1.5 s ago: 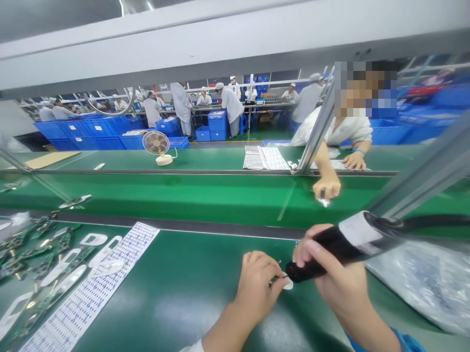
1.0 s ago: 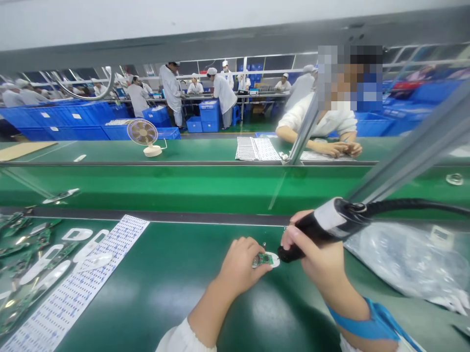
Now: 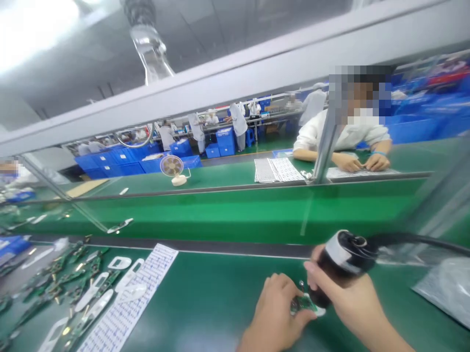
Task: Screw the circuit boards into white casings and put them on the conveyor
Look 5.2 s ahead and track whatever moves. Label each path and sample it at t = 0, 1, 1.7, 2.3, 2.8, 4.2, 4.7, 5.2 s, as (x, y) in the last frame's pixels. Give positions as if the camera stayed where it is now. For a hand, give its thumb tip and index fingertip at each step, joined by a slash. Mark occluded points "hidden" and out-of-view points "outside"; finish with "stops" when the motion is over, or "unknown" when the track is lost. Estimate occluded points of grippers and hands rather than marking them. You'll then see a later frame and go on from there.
black electric screwdriver: (339, 266) (378, 254) (398, 251) (397, 247) (423, 251) hidden hidden hidden
white casing with green circuit board: (307, 306) (336, 324) (280, 202) (328, 205) stops
white casing with green circuit board: (120, 226) (120, 226) (120, 226) (120, 226) (120, 226) (120, 226) (183, 223) (239, 241)
left hand: (318, 321)/(305, 301) (308, 318)/(297, 296) (265, 204)/(259, 203) (310, 265)/(310, 265) (327, 268)/(332, 269) (322, 271)/(321, 259) (189, 222)/(186, 217) (239, 233)/(236, 225)
right hand: (304, 257)/(312, 264) (353, 242)/(341, 237) (376, 234)/(378, 243) (377, 239)/(390, 239) (395, 240)/(411, 244) unknown

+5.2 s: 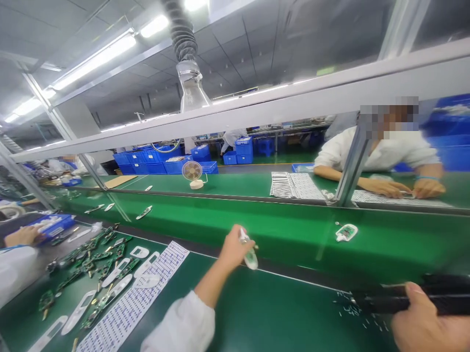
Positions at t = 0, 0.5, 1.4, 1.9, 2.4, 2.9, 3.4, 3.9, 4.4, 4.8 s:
black electric screwdriver: hidden (466, 304) (393, 290) (376, 285) (376, 280) outside (414, 287) (422, 292) (410, 289) (405, 290)
white casing with green circuit board: (248, 250) (329, 324) (312, 306) (311, 305) (314, 305) (331, 274) (301, 222) (326, 228) stops
left hand: (249, 244)/(247, 235) (315, 306)/(312, 306) (331, 335)/(320, 321) (331, 332)/(320, 322) (330, 331)/(320, 322) (304, 277)/(297, 275) (287, 221)/(280, 220) (333, 323)/(338, 314) (336, 323)/(336, 326) (342, 331)/(331, 327)

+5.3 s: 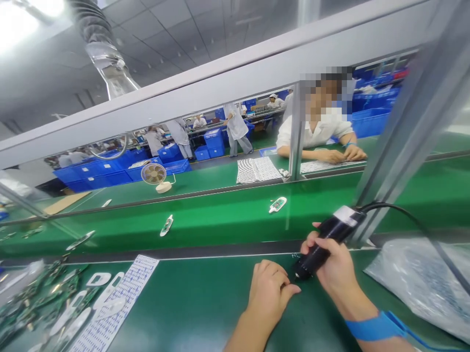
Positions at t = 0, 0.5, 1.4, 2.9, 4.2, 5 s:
black electric screwdriver: (328, 241) (325, 242) (337, 236) (304, 245) (361, 238) (355, 239)
white casing with green circuit board: (167, 226) (167, 226) (229, 236) (252, 285) (250, 234) (246, 207)
left hand: (296, 289)/(290, 286) (253, 247)/(258, 253) (222, 228)/(220, 222) (282, 289)/(280, 286) (249, 237)/(247, 234) (248, 236)/(248, 236)
right hand: (313, 236)/(316, 224) (310, 234)/(316, 227) (322, 231)/(324, 218) (274, 245)/(284, 253) (346, 222)/(345, 223) (334, 225)/(335, 224)

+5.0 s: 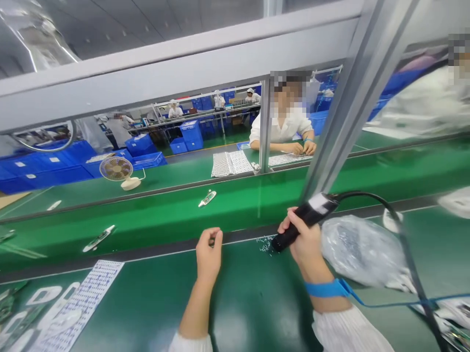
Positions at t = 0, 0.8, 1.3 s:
black electric screwdriver: (303, 221) (297, 223) (289, 226)
left hand: (219, 227)/(220, 227) (254, 261)/(256, 255) (257, 265)/(259, 268)
right hand: (288, 211)/(290, 210) (287, 213)/(286, 212) (281, 216)/(279, 216)

